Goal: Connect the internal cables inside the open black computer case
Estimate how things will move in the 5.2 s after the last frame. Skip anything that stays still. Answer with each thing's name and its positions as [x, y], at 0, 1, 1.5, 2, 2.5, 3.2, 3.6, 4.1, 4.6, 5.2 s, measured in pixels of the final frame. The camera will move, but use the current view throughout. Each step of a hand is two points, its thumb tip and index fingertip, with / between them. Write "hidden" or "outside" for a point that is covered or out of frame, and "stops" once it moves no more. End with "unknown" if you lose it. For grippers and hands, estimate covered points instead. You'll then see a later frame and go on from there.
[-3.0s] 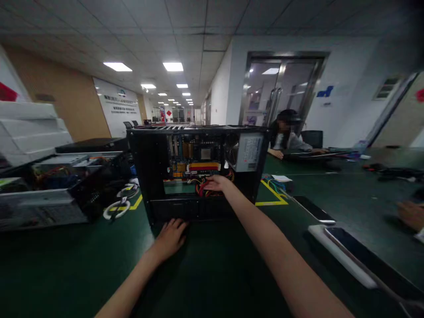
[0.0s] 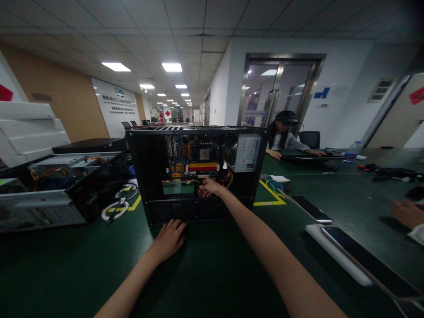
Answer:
red, yellow and black power cable bundle: [203, 191] [202, 188] [202, 188] [202, 187] [202, 188] [211, 187] [199, 190] [200, 187] stops
right hand: [198, 189]/[201, 189] [207, 181]/[207, 180] [208, 180]/[207, 178] [207, 179]/[207, 178] [208, 180]/[207, 179] [210, 180]/[208, 180] [200, 198]/[200, 200] [203, 202]/[201, 204] stops

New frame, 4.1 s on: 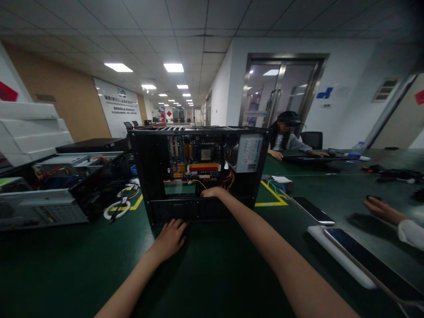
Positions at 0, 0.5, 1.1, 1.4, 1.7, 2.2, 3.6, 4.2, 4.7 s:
red, yellow and black power cable bundle: [201, 187] [202, 187] [202, 187] [201, 189] [201, 190] [203, 188] [203, 188] [203, 187] [211, 186]
right hand: [204, 202]/[202, 204] [202, 205]/[202, 205] [205, 204]/[204, 206] [199, 198]/[203, 201] [200, 192]/[201, 193] [207, 183]/[207, 182] [209, 180]/[209, 179] stops

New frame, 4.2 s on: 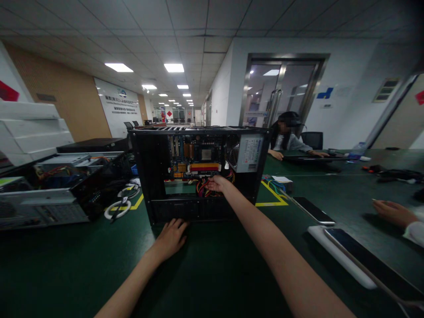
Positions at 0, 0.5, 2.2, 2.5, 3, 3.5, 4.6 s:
right hand: [209, 180]/[208, 180] [211, 180]/[209, 180] [205, 205]/[204, 206] [205, 205]/[203, 207] [205, 203]/[205, 203] [202, 196]/[202, 195] [209, 184]/[208, 181]

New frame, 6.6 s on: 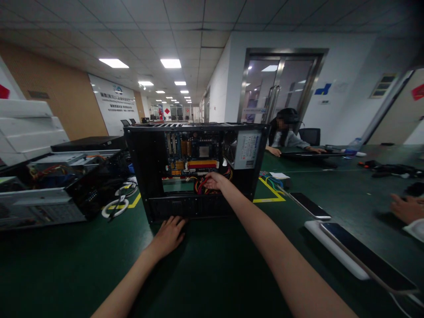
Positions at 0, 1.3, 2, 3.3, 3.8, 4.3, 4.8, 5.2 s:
right hand: [206, 178]/[205, 178] [201, 194]/[200, 195] [203, 201]/[203, 202] [200, 184]/[199, 182] [205, 181]/[206, 179] [206, 179]/[205, 178] unknown

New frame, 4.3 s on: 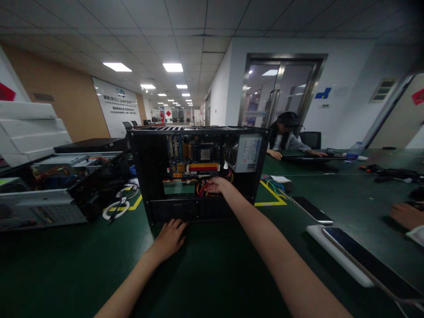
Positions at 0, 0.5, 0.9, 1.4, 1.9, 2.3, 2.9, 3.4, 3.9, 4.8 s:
red, yellow and black power cable bundle: [202, 188] [202, 188] [202, 188] [202, 187] [202, 189] [213, 186] [200, 190] stops

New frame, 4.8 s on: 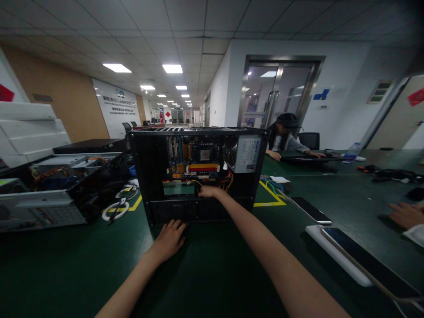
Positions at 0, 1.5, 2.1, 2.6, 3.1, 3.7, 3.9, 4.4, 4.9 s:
red, yellow and black power cable bundle: [199, 191] [202, 189] [202, 188] [202, 188] [202, 188] [208, 186] [213, 186] [204, 189] [200, 191]
right hand: [199, 197]/[200, 199] [207, 183]/[207, 182] [208, 182]/[206, 181] [208, 182]/[207, 180] [208, 181]/[206, 181] [206, 180]/[206, 182] [212, 178]/[210, 178] [203, 190]/[202, 192] [201, 199]/[200, 200]

